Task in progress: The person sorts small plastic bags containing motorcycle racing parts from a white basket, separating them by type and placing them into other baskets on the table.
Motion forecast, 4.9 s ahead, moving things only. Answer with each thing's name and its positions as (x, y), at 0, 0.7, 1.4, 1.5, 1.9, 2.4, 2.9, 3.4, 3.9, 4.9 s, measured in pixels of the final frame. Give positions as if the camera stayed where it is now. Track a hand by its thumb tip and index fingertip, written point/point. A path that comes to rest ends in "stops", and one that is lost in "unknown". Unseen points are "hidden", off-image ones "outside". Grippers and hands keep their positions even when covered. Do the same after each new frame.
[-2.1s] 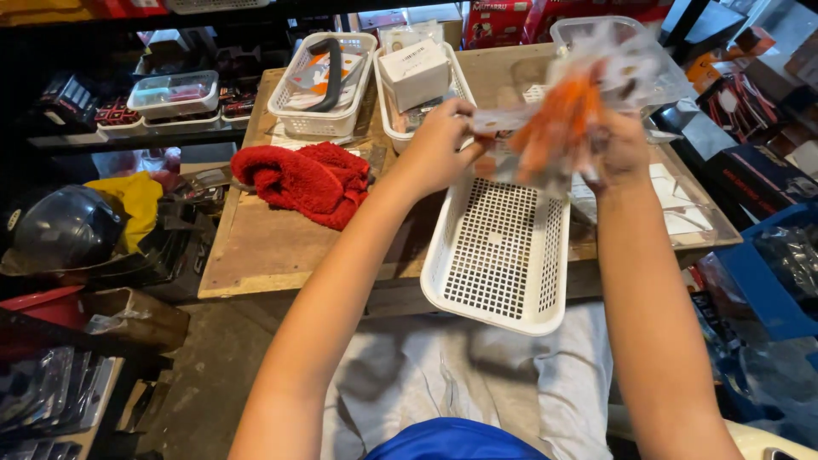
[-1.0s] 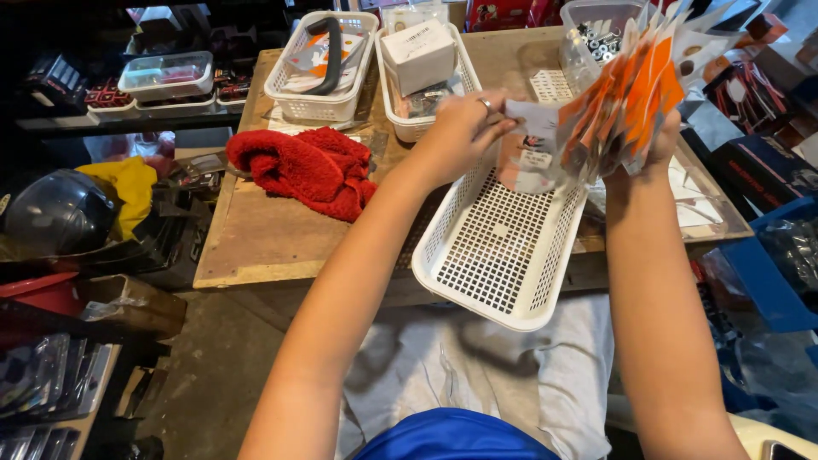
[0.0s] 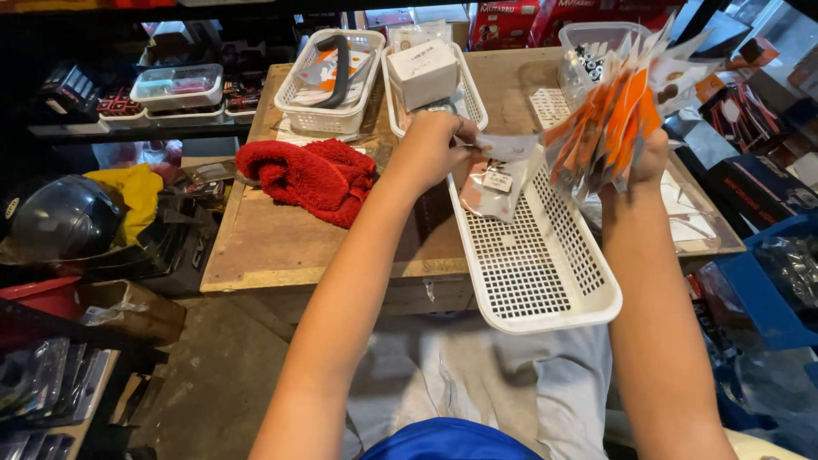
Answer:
white perforated plastic basket: (529, 235) (498, 242) (501, 240) (501, 240) (501, 240) (496, 243) stops
small orange and white parts bag: (497, 176) (489, 182) (498, 166) (497, 164) (488, 160) (493, 152) (495, 156) (493, 156) (499, 160) (501, 161)
left hand: (476, 155)/(478, 145) (468, 155)/(482, 140) (475, 146)/(472, 136) (477, 147)/(469, 139) (471, 144)/(493, 106) (474, 119)/(478, 111) (479, 119)/(485, 107) (483, 129)/(492, 90) (480, 127)/(495, 112) (477, 131)/(501, 111)

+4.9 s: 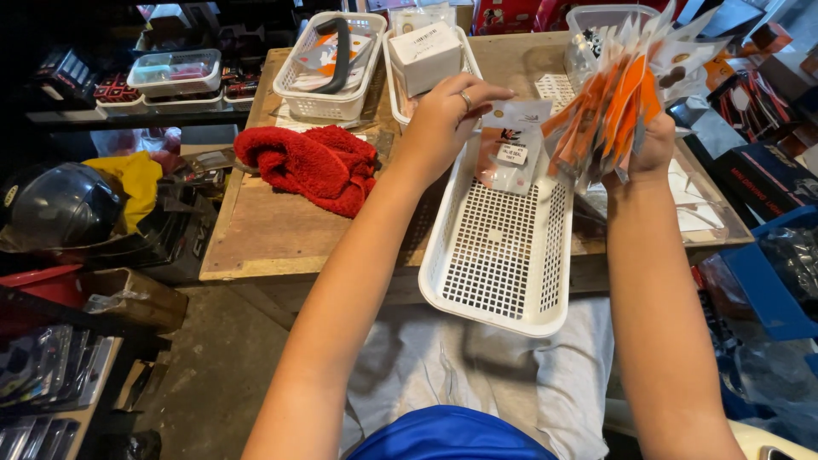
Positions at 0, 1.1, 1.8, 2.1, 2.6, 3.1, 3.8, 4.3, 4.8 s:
bunch of orange and white parts bags: (620, 101) (595, 111) (551, 118) (554, 119) (554, 124) (595, 99) (607, 95) stops
small orange and white parts bag: (513, 147) (509, 148) (488, 163) (488, 163) (488, 163) (488, 163) (488, 163) (495, 149) (502, 134)
small orange and white parts bag: hidden hidden hidden hidden (513, 85) (504, 80) (513, 118) (509, 145) (514, 135)
left hand: (484, 117)/(509, 96) (503, 106)/(505, 108) (504, 123)/(502, 122) (504, 117)/(490, 115) (486, 86)/(472, 91) (480, 89)/(485, 66) (496, 137)/(482, 59) (498, 155)/(507, 72) (496, 147)/(504, 56)
right hand: (630, 91)/(623, 67) (609, 94)/(597, 76) (569, 110)/(569, 86) (568, 108)/(569, 84) (564, 114)/(569, 74) (616, 81)/(615, 60) (632, 79)/(621, 68) (630, 78)/(619, 66) (626, 91)/(617, 65)

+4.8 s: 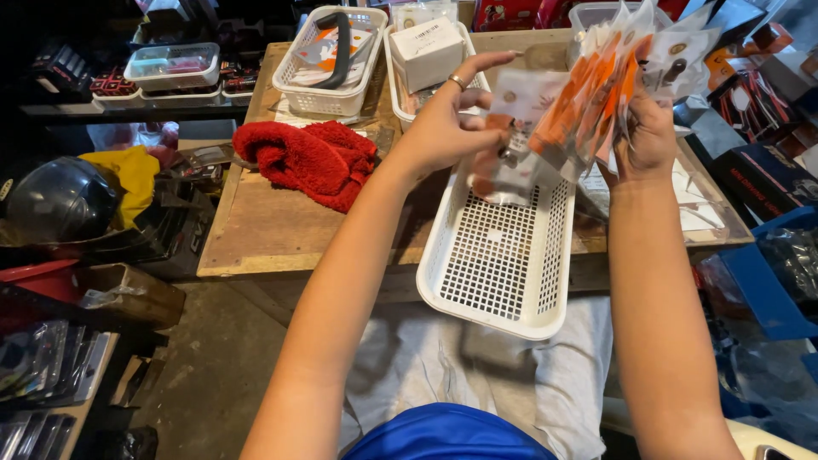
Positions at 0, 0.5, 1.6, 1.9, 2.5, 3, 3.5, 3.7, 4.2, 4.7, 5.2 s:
small orange and white parts bag: (507, 131) (515, 116) (511, 138) (514, 120) (513, 93) (512, 98) (511, 98) (511, 97) (509, 98) hidden hidden
small orange and white parts bag: (516, 133) (503, 175) (504, 190) (501, 178) (501, 158) stops
left hand: (498, 144)/(508, 53) (506, 139)/(519, 117) (507, 131)/(495, 140) (506, 119)/(498, 119) (504, 111)/(502, 103) (505, 121)/(498, 105) (504, 123)/(502, 106) (509, 122)/(503, 108) (501, 117)/(499, 106) (493, 105)/(490, 105) (491, 103)/(489, 104)
right hand: (629, 89)/(620, 63) (629, 83)/(624, 60) (631, 76)/(618, 64) stops

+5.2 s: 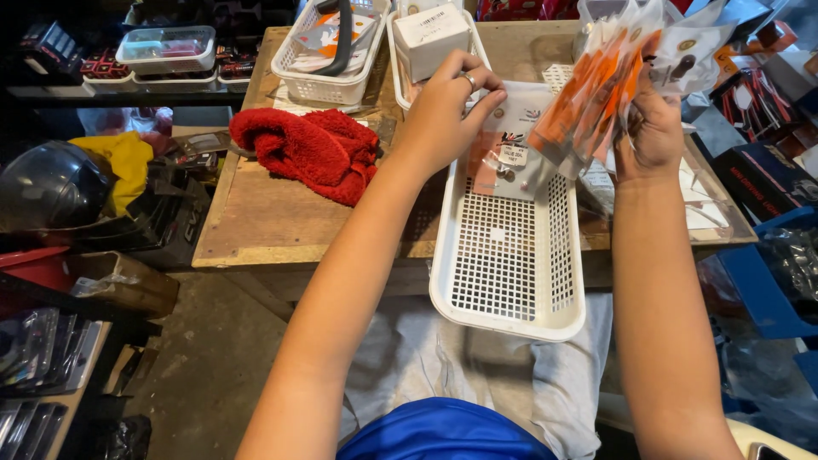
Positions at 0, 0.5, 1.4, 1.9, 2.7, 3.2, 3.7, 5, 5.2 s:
bunch of orange and white parts bags: (612, 84) (610, 85) (608, 86) (576, 115) (554, 125) (558, 122) (585, 99) (625, 79) (635, 74)
small orange and white parts bag: (510, 146) (506, 145) (505, 193) stops
small orange and white parts bag: hidden hidden hidden hidden (504, 115) (508, 97) (495, 69) (459, 153) (475, 167)
white paper slip: hidden hidden hidden hidden (526, 209) (537, 213) (553, 196) (560, 154) (560, 148)
left hand: (499, 96)/(496, 97) (496, 98)/(492, 99) (503, 109)/(500, 51) (529, 105)/(524, 74) (517, 108)/(500, 45) (509, 85)/(479, 30) (475, 49)/(453, 16) (504, 73)/(535, 101) (535, 137)/(565, 124)
right hand: (642, 71)/(637, 51) (643, 69)/(638, 53) (644, 69)/(639, 55) (593, 91)/(585, 82) (571, 108)/(572, 91) (572, 104)/(573, 87) (609, 78)/(606, 68) (662, 69)/(669, 51) (669, 66)/(671, 50)

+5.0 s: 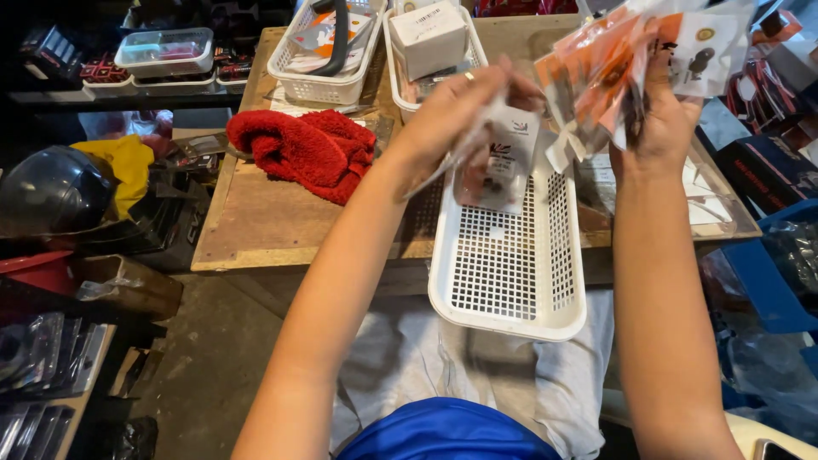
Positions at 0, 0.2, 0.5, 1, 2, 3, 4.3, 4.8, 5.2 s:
white perforated plastic basket: (506, 233) (512, 235) (515, 237) (518, 238) (522, 236) (522, 236) (522, 249) stops
bunch of orange and white parts bags: (626, 72) (640, 64) (635, 64) (647, 64) (633, 69) (606, 81) (577, 130) (567, 134) (567, 134)
small orange and white parts bag: (458, 151) (473, 164) (479, 171) (468, 188) (436, 121) (490, 97) (499, 160) (500, 132) (492, 122)
white paper slip: (561, 149) (562, 143) (559, 144) (562, 159) (536, 234) stops
left hand: (501, 68)/(534, 96) (534, 133)/(565, 119) (534, 139)/(562, 138) (520, 150)/(545, 174) (439, 73)/(512, 63) (488, 85)/(468, 16) (512, 140)/(512, 132) (507, 103)/(508, 93) (495, 83)/(499, 78)
right hand: (664, 60)/(671, 42) (671, 57)/(673, 41) (668, 56)/(669, 44) (677, 55)/(672, 49) (662, 58)/(661, 45) (617, 79)/(626, 66) (568, 105)/(625, 66) (622, 88)/(632, 87) (639, 67)/(648, 55)

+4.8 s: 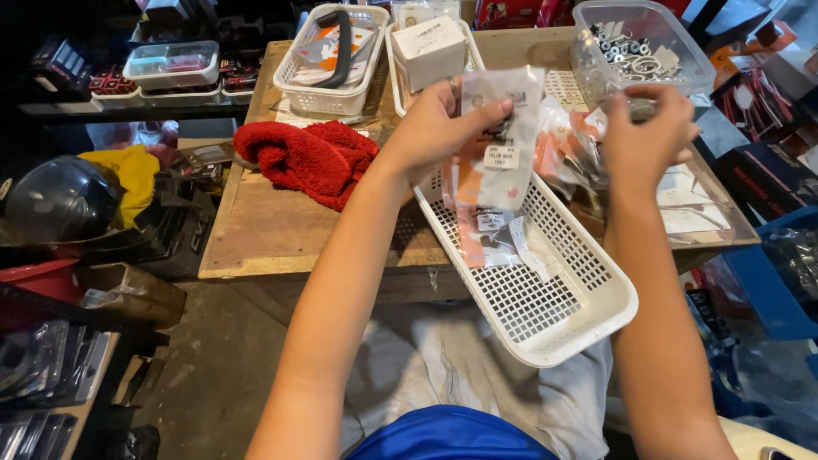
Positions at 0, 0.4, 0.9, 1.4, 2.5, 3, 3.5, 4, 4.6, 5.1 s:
white perforated plastic basket: (521, 256) (521, 256) (521, 256) (521, 256) (514, 253) (477, 235) (493, 215) (498, 217) (501, 220) (504, 220)
small orange and white parts bag: hidden hidden hidden (456, 143) (455, 148) (474, 108) (452, 107) (446, 106) (450, 139) (454, 135)
small orange and white parts bag: (487, 230) (487, 230) (487, 230) (487, 230) (474, 199) (472, 138) (463, 123) (455, 130) (456, 143) (464, 148)
small orange and white parts bag: (497, 141) (490, 131) (520, 104) (674, 85) (513, 273) (485, 201) (484, 129) (466, 143) (481, 145) (482, 161)
left hand: (503, 113)/(505, 103) (491, 94)/(496, 88) (480, 80)/(476, 61) (445, 151)/(425, 86) (442, 195)/(439, 105) (455, 137)/(433, 47) (448, 123)/(428, 60) (445, 103)/(442, 82) (455, 102)/(458, 99) (457, 112)/(453, 85)
right hand: (617, 97)/(626, 95) (632, 77)/(641, 66) (543, 113)/(550, 99) (676, 104)/(682, 78) (514, 265)/(502, 194) (511, 190)/(532, 171) (505, 104)/(519, 72) (490, 126)/(505, 79) (494, 122)/(504, 94) (494, 123)/(499, 85)

